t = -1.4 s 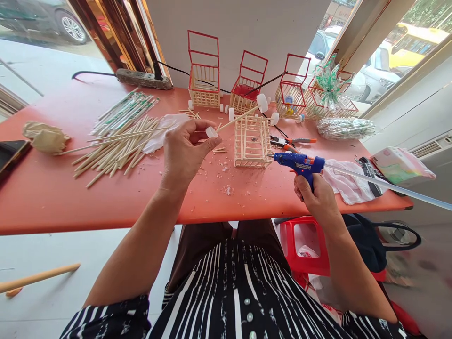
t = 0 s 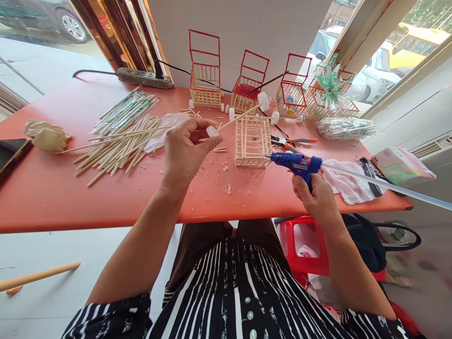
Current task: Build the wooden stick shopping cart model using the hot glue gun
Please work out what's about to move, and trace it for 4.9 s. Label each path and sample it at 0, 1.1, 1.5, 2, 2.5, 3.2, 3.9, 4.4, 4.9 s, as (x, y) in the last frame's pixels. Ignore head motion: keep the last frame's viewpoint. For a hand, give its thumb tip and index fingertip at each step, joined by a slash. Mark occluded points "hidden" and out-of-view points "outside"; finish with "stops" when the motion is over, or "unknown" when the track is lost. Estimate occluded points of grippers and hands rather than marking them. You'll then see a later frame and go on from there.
blue hot glue gun: (298, 164) (297, 166) (277, 164) (279, 163) (282, 157) (313, 146) stops
wooden axle stick with two white cap wheels: (237, 117) (237, 117) (237, 116) (237, 116) (236, 115) (239, 117) (260, 147) (259, 154) (257, 154)
left hand: (221, 140)/(216, 127) (221, 140)/(216, 127) (219, 139)/(216, 126) (219, 139)/(215, 126) (219, 138)/(214, 125) (222, 140)/(216, 125) (239, 153)/(240, 141) (244, 154)/(243, 145) (236, 160)/(241, 150)
right hand: (293, 175)/(299, 188) (291, 178)/(289, 182) (273, 175)/(277, 183) (274, 173)/(279, 180) (284, 176)/(278, 161) (318, 154)/(315, 145) (318, 144)/(308, 138) (277, 157)/(276, 147) (275, 158)/(276, 149)

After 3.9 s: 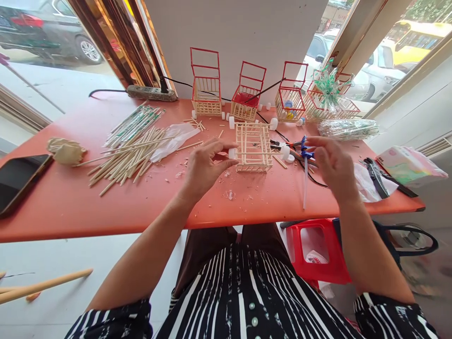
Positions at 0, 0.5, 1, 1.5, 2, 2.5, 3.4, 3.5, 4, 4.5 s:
wooden axle stick with two white cap wheels: (258, 153) (258, 159) stops
left hand: (238, 159)/(239, 147) (243, 161)/(243, 152) (236, 166)/(241, 156) (235, 167)/(240, 157) (236, 167)/(240, 157) (235, 168)/(239, 160) (236, 167)/(236, 155) stops
right hand: (315, 147)/(306, 141) (276, 162)/(275, 152) (274, 162)/(276, 154) (274, 163)/(275, 154) (274, 164)/(275, 155) (274, 165)/(276, 155) (278, 162)/(275, 154) stops

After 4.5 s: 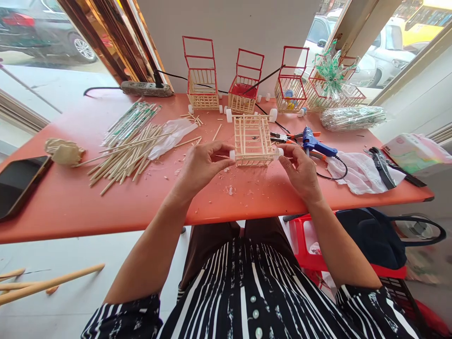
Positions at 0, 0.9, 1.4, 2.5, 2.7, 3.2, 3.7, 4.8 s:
right hand: (277, 155)/(275, 147) (277, 155)/(275, 148) (278, 156)/(279, 140) (245, 178)/(244, 153) (243, 180)/(243, 152) (245, 180)/(246, 152) (248, 177)/(248, 155) (245, 178)/(244, 155)

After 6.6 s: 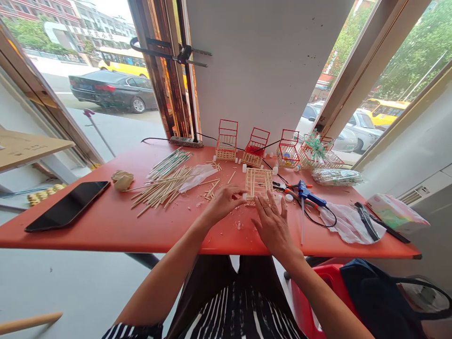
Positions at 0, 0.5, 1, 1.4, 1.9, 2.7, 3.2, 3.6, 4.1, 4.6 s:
right hand: (254, 215)/(253, 198) (253, 216)/(252, 198) (252, 216)/(252, 198) (252, 216)/(251, 198) (251, 216)/(252, 197) (256, 214)/(254, 197) (260, 215)/(265, 193) (272, 211)/(281, 190) (272, 203)/(280, 185) (270, 202)/(273, 188)

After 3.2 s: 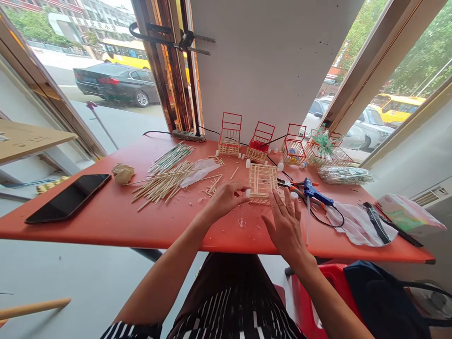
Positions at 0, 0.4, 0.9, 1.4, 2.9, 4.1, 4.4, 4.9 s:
right hand: (264, 213)/(269, 190) (276, 209)/(287, 188) (276, 201)/(285, 182) (274, 199)/(278, 185) (284, 196)/(282, 186) (269, 200)/(267, 193) stops

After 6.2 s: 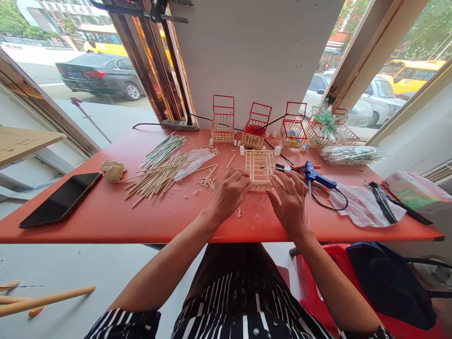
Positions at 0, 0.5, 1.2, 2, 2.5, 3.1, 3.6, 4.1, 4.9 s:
left hand: (250, 182)/(251, 185) (250, 182)/(250, 186) (250, 183)/(250, 188) (251, 183)/(250, 188) (249, 182)/(251, 184) (250, 182)/(253, 185) (244, 184)/(248, 168) (246, 186)/(242, 178) (247, 189)/(245, 179)
right hand: (268, 189)/(267, 177) (273, 187)/(273, 180) (270, 189)/(268, 181) (266, 190)/(264, 184) (269, 190)/(268, 179) (274, 187)/(270, 182) (286, 186)/(284, 169) (287, 185)/(284, 170) (285, 186)/(279, 171)

